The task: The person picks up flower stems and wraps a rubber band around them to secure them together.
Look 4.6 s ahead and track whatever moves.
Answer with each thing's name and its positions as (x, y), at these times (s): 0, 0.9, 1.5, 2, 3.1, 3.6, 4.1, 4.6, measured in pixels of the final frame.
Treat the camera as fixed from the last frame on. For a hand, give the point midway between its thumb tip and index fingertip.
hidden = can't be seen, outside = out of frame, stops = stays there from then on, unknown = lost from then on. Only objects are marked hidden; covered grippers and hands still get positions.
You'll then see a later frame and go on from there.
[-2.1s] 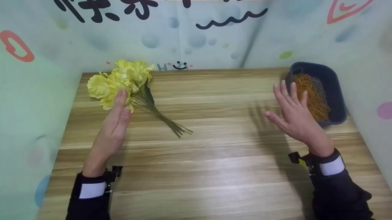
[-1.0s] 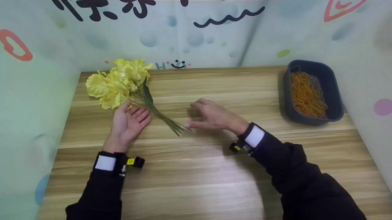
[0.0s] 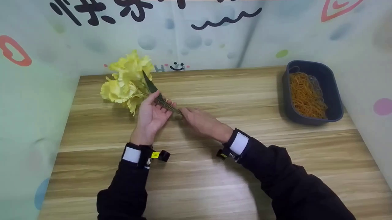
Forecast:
bunch of yellow artificial flowers: (138, 88) (135, 89) (126, 91) (124, 92) (119, 94) stops
left hand: (158, 89) (154, 87) (145, 90) (142, 90) (137, 92) stops
right hand: (181, 112) (188, 123) (190, 124) (197, 123) (301, 93) (299, 95) (305, 91) (314, 84)

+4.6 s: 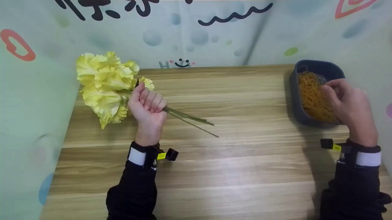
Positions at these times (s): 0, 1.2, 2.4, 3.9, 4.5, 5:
bunch of yellow artificial flowers: (123, 91) (132, 91) (131, 90) (166, 92) (156, 90) (136, 95)
orange rubber band: (321, 94) (232, 115) (239, 117) (215, 121) (210, 114) (200, 119)
left hand: (141, 89) (153, 85) (152, 85) (184, 93) (175, 91) (159, 92)
right hand: (324, 84) (238, 100) (239, 105) (216, 106) (219, 101) (202, 122)

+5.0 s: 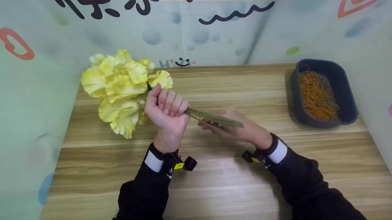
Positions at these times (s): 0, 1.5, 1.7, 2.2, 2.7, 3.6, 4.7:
bunch of yellow artificial flowers: (136, 95) (153, 87) (159, 86) (151, 89) (142, 88) (149, 85) (133, 95)
orange rubber band: (200, 119) (216, 112) (218, 111) (210, 119) (202, 121) (207, 127) (198, 121)
left hand: (159, 91) (173, 90) (178, 92) (174, 93) (164, 91) (170, 92) (155, 94)
right hand: (202, 122) (230, 98) (230, 94) (219, 98) (209, 114) (220, 122) (197, 136)

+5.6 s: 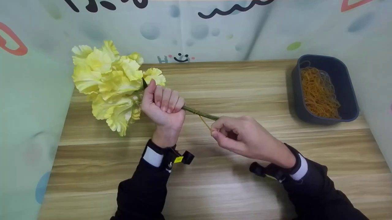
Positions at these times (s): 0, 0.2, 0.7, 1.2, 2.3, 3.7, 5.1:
bunch of yellow artificial flowers: (130, 91) (128, 91) (131, 87) (144, 84) (133, 91) (122, 92) (120, 93)
orange rubber band: (203, 120) (203, 124) (201, 116) (211, 116) (200, 118) (198, 113) (196, 106)
left hand: (154, 90) (153, 89) (155, 88) (166, 87) (157, 92) (146, 89) (149, 89)
right hand: (213, 134) (212, 145) (220, 129) (226, 93) (197, 121) (204, 131) (234, 102)

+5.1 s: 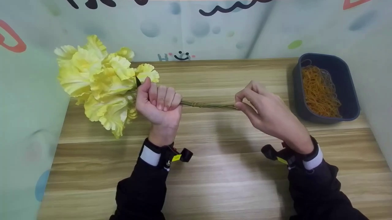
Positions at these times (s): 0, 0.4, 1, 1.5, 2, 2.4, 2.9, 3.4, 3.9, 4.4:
bunch of yellow artificial flowers: (121, 90) (119, 90) (117, 90) (119, 88) (121, 85) (122, 83) (125, 82) (129, 82) (146, 85) (147, 85)
orange rubber band: (197, 105) (196, 104) (194, 104) (195, 105) (196, 107) (196, 108) (197, 111) (200, 112) (209, 118) (208, 119)
left hand: (150, 87) (148, 87) (146, 87) (147, 86) (149, 85) (150, 84) (152, 84) (155, 85) (167, 88) (168, 88)
right hand: (235, 100) (237, 101) (237, 103) (233, 105) (236, 107) (237, 109) (239, 111) (231, 109) (220, 114) (219, 117)

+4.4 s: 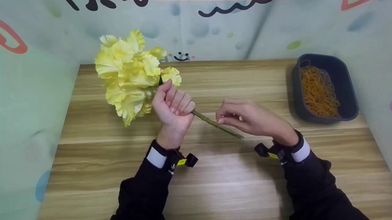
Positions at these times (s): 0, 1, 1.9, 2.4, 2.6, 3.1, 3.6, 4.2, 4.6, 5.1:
bunch of yellow artificial flowers: (146, 85) (147, 89) (153, 85) (175, 62) (179, 57) (191, 51) (207, 56) (212, 70) (209, 77) (209, 80)
orange rubber band: (207, 119) (208, 116) (210, 116) (222, 108) (225, 106) (223, 107) (218, 114) (215, 119) (215, 120) (213, 123)
left hand: (168, 88) (169, 91) (174, 85) (194, 70) (200, 71) (200, 75) (208, 81) (209, 89) (208, 92) (208, 95)
right hand: (218, 117) (205, 115) (211, 119) (221, 112) (224, 109) (222, 112) (217, 118) (211, 122) (210, 120) (209, 117)

